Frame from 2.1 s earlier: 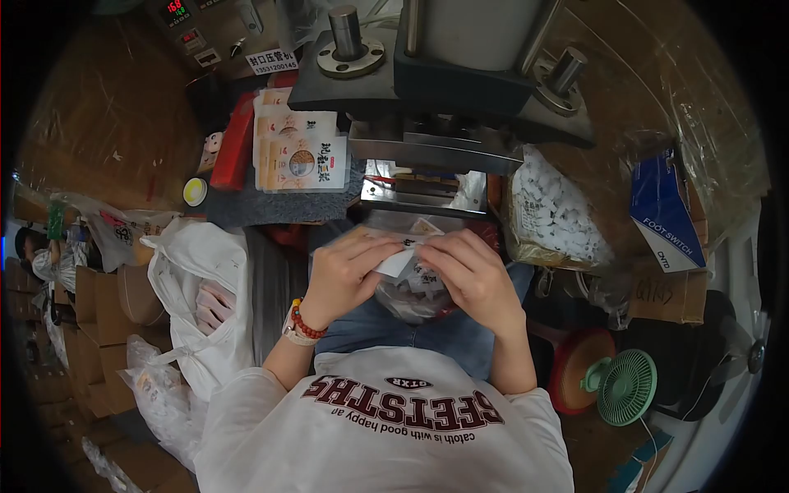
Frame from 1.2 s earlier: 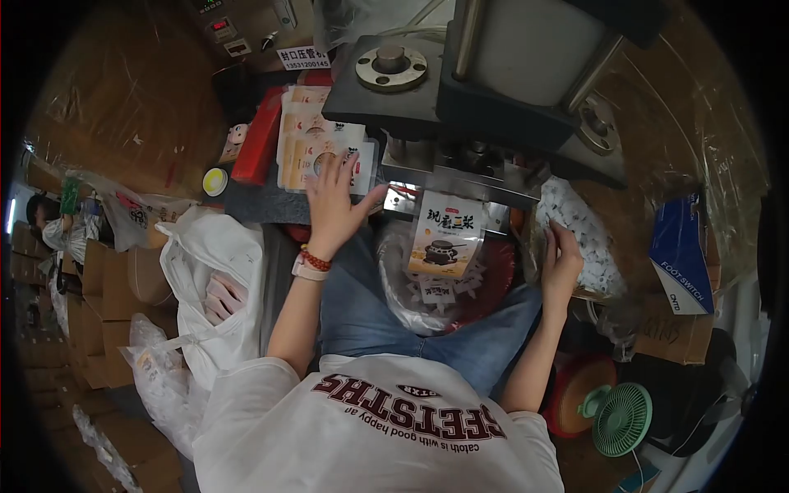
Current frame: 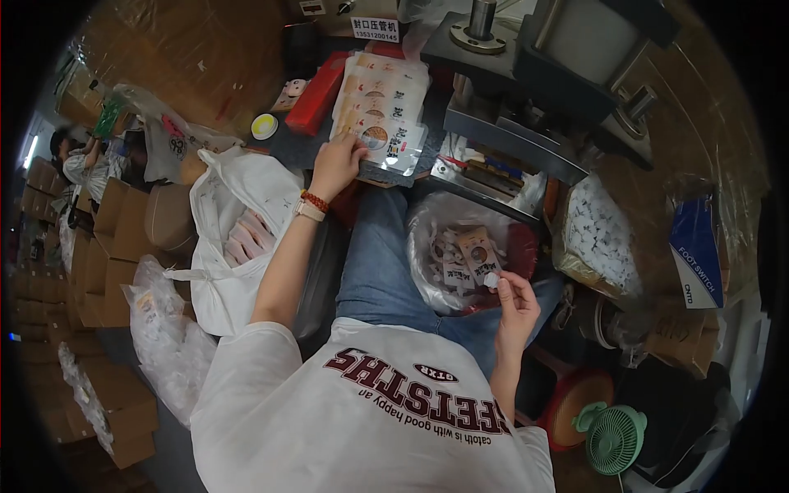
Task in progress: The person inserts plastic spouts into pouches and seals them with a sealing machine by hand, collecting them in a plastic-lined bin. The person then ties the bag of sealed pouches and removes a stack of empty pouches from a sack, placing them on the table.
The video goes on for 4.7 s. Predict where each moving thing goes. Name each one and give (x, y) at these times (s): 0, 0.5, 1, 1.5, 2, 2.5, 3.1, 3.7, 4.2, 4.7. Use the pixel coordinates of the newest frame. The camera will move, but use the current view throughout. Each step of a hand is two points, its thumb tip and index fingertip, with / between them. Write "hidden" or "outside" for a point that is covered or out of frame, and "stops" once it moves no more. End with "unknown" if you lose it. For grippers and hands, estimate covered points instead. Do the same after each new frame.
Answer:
printed pouch: (383, 143) (383, 143) (381, 141) (403, 190) (460, 255) (478, 227) (488, 215) hidden hidden hidden
printed pouch: hidden hidden hidden (384, 118) (384, 118) (384, 118) (366, 128) (363, 164) (423, 189) (472, 243)
white plastic spout: (492, 281) (485, 286) (466, 279) (486, 227) (488, 213) hidden hidden hidden hidden hidden
white plastic spout: hidden hidden hidden hidden hidden hidden hidden (457, 241) (512, 226) (498, 210)
left hand: (362, 152)/(358, 145) (335, 193)/(339, 191) (409, 179)/(392, 132) (402, 207)/(419, 193) (468, 241)/(466, 244) (488, 189)/(491, 192) (416, 106)/(393, 79) (376, 195)/(386, 174) (406, 209)/(434, 190) (472, 243)/(474, 241)
right hand: (500, 282)/(500, 274) (493, 288)/(493, 280) (468, 286)/(472, 271) (487, 241)/(493, 224) (504, 230)/(516, 206) (594, 245)/(594, 234) (575, 221)/(582, 211) (456, 247)/(464, 227) (498, 234)/(508, 214) (517, 228)/(532, 199)

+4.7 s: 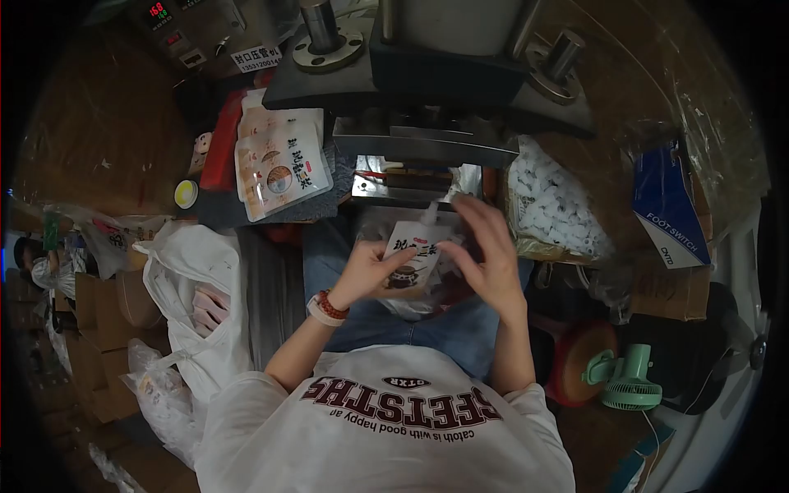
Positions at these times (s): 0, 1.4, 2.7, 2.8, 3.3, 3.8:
printed pouch: (285, 176) (391, 260) (408, 221) hidden hidden hidden
printed pouch: hidden (273, 171) (336, 232) (364, 264) (413, 226) (419, 223)
printed pouch: hidden hidden (277, 172) (277, 172) (277, 172) (289, 189)
white plastic spout: hidden hidden (382, 246) (394, 271) (420, 172) hidden
left hand: (412, 258)/(414, 253) (391, 267)/(400, 253) (340, 254)/(354, 236) (354, 265)/(371, 251) (411, 193)/(418, 195) (320, 230)/(313, 192)
right hand: (448, 241)/(455, 205) (419, 261)/(420, 225) (392, 261)/(393, 247) (403, 279)/(403, 255) (525, 209)/(534, 196) (535, 197)/(548, 190)

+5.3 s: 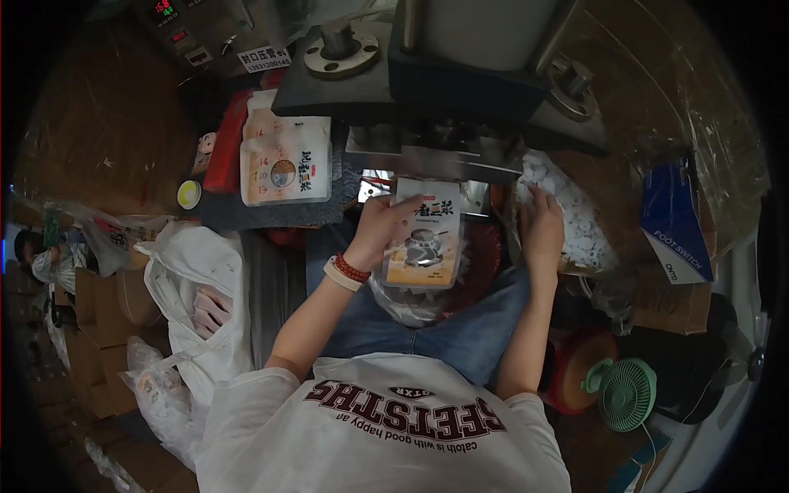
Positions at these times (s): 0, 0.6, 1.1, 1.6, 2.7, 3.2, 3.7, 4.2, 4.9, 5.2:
printed pouch: (286, 174) (307, 217) (400, 262) (423, 237) hidden hidden hidden hidden hidden hidden
printed pouch: hidden (285, 173) (285, 173) (285, 173) (413, 262) (417, 229) (417, 229) hidden hidden hidden
printed pouch: hidden hidden hidden hidden (283, 172) (283, 172) (331, 230) (420, 261) (423, 221) (423, 221)
printed pouch: hidden hidden hidden hidden hidden hidden (284, 176) (284, 176) (293, 187) (328, 231)
white plastic spout: hidden (534, 217) (430, 245) hidden hidden hidden hidden hidden hidden hidden
white plastic spout: hidden hidden hidden hidden hidden hidden (406, 244) (431, 200) hidden hidden
white plastic spout: hidden hidden hidden hidden hidden hidden hidden hidden (542, 207) (412, 242)
left hand: (420, 198)/(426, 202) (312, 247)/(318, 225) (390, 266)/(399, 254) (413, 201)/(420, 204) (412, 229)/(418, 235) (386, 195)/(374, 173) (327, 252)/(340, 231) (419, 233)/(423, 237) (315, 226)/(308, 190) (327, 252)/(342, 230)
right hand: (528, 207)/(537, 190) (519, 228)/(548, 201) (428, 269)/(437, 232) (523, 212)/(529, 205) (488, 230)/(499, 209) (529, 215)/(533, 203) (407, 257)/(408, 235) (490, 229)/(505, 203) (533, 206)/(542, 197) (422, 252)/(430, 234)

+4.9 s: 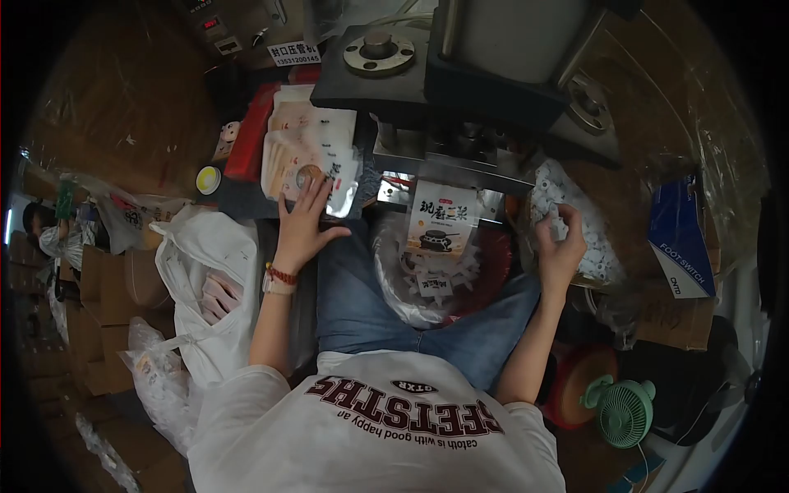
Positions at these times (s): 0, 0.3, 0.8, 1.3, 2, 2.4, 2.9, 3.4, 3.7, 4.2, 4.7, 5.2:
printed pouch: (314, 180) (348, 225) (432, 262) (438, 233) hidden hidden hidden hidden hidden hidden hidden hidden
printed pouch: hidden (311, 175) (311, 175) (311, 175) (385, 246) (436, 259) (441, 231) (441, 231) hidden hidden hidden hidden
printed pouch: hidden hidden hidden hidden (307, 166) (307, 166) (307, 166) (349, 222) (396, 263) (441, 238) (440, 234) hidden
printed pouch: hidden hidden hidden hidden hidden hidden hidden (304, 163) (304, 163) (304, 163) (319, 195) (383, 249)
white plastic spout: (555, 217) (431, 240) (448, 202) hidden hidden hidden hidden hidden hidden hidden hidden hidden
white plastic spout: hidden hidden hidden hidden (423, 267) (447, 197) hidden hidden hidden hidden hidden hidden
white plastic spout: hidden hidden hidden hidden hidden hidden hidden hidden hidden hidden (551, 201) (426, 265)
left hand: (333, 221)/(329, 184) (345, 246)/(361, 224) (438, 238)/(440, 246) (402, 194)/(390, 172) (385, 267)/(407, 250) (439, 231)/(443, 236) (413, 197)/(414, 196) (345, 244)/(358, 222) (401, 267)/(416, 252) (441, 204)/(448, 209) (331, 233)/(339, 209) (385, 270)/(408, 252)
right hand: (546, 216)/(556, 207) (439, 250)/(448, 233) (514, 231)/(531, 210) (541, 234)/(545, 227) (419, 277)/(430, 261) (521, 229)/(532, 217) (547, 227)/(559, 212) (432, 249)/(440, 237) (430, 265)/(436, 245) (537, 222)/(541, 216) (548, 221)/(556, 213) (439, 285)/(434, 262)

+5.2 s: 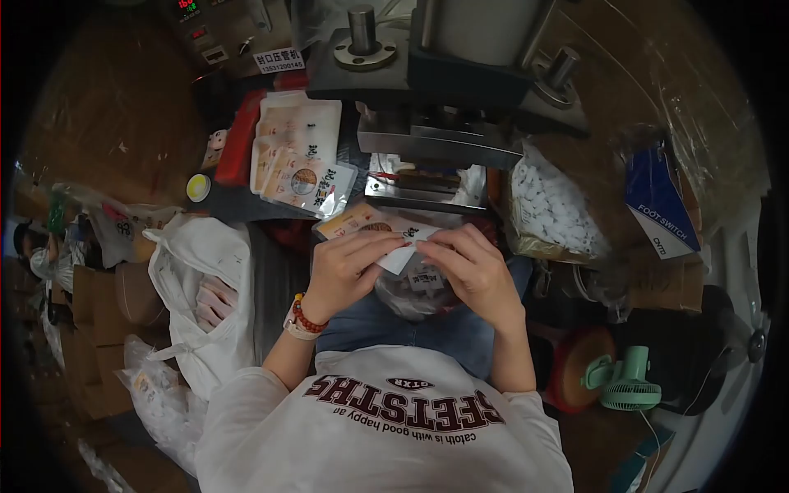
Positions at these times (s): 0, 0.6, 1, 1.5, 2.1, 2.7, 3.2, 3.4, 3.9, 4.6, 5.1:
printed pouch: (376, 234) (426, 225) (427, 214) hidden hidden hidden hidden hidden hidden hidden hidden
printed pouch: (308, 184) (308, 184) (308, 186) (356, 221) (381, 228) (415, 242) (424, 226) (426, 227) (425, 223) hidden hidden
printed pouch: hidden hidden hidden (294, 165) (294, 165) (294, 165) (294, 165) (294, 165) (305, 200) (361, 217) (421, 244)
white plastic spout: hidden hidden hidden (456, 218) (437, 240) (457, 247) (430, 172) hidden hidden hidden hidden
white plastic spout: hidden hidden hidden hidden hidden hidden hidden hidden hidden (423, 222) (429, 187)
left hand: (379, 256)/(399, 236) (422, 188)/(429, 193) (331, 231)/(321, 185) (355, 236)/(359, 218) (377, 248)/(393, 228) (402, 253)/(422, 232) (424, 193)/(430, 201) (425, 189)/(432, 198) (316, 228)/(321, 200) (347, 234)/(362, 214) (420, 218)/(425, 225)
right hand: (432, 264)/(425, 240) (522, 197)/(528, 188) (528, 205)/(532, 196) (458, 226)/(462, 196) (438, 246)/(439, 228) (458, 250)/(458, 231) (543, 205)/(550, 194) (527, 215)/(532, 206) (516, 211)/(515, 190) (428, 234)/(425, 212) (491, 215)/(499, 193)

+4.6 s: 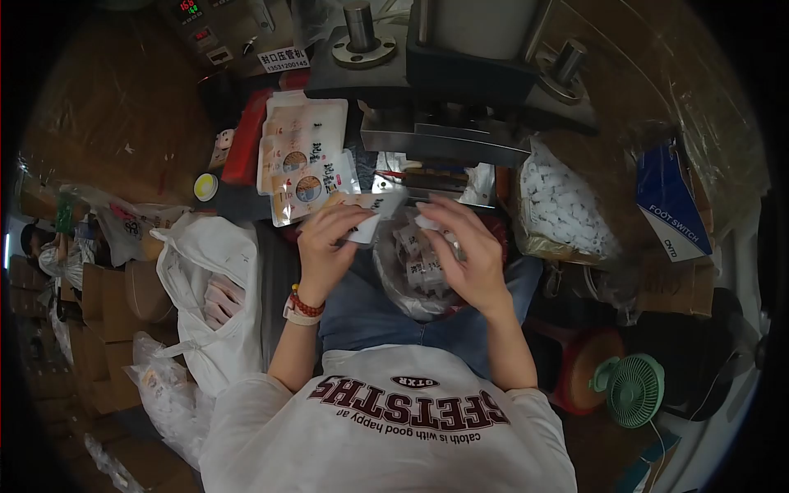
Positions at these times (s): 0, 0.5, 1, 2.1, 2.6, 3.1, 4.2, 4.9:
printed pouch: (366, 216) (428, 243) (431, 224) hidden hidden hidden hidden hidden
printed pouch: (314, 187) (314, 187) (314, 187) (407, 240) (435, 226) (439, 216) hidden hidden
white plastic spout: (427, 222) (435, 186) hidden hidden hidden hidden hidden hidden
clear plastic bin liner bag: (422, 269) (422, 269) (422, 269) (422, 269) (422, 269) (422, 269) (422, 267) (432, 299)
left hand: (351, 234)/(366, 213) (427, 217)/(432, 224) (429, 192)/(429, 200) (401, 253)/(410, 241) (432, 197)/(437, 203) (330, 209)/(303, 183) (342, 232)/(345, 233) (439, 360)/(439, 353)
right hand: (432, 234)/(429, 212) (497, 214)/(506, 192) (536, 205)/(541, 188) (444, 240)/(450, 218) (535, 212)/(546, 204) (539, 204)/(550, 195) (499, 248)/(506, 247) (459, 343)/(467, 344)

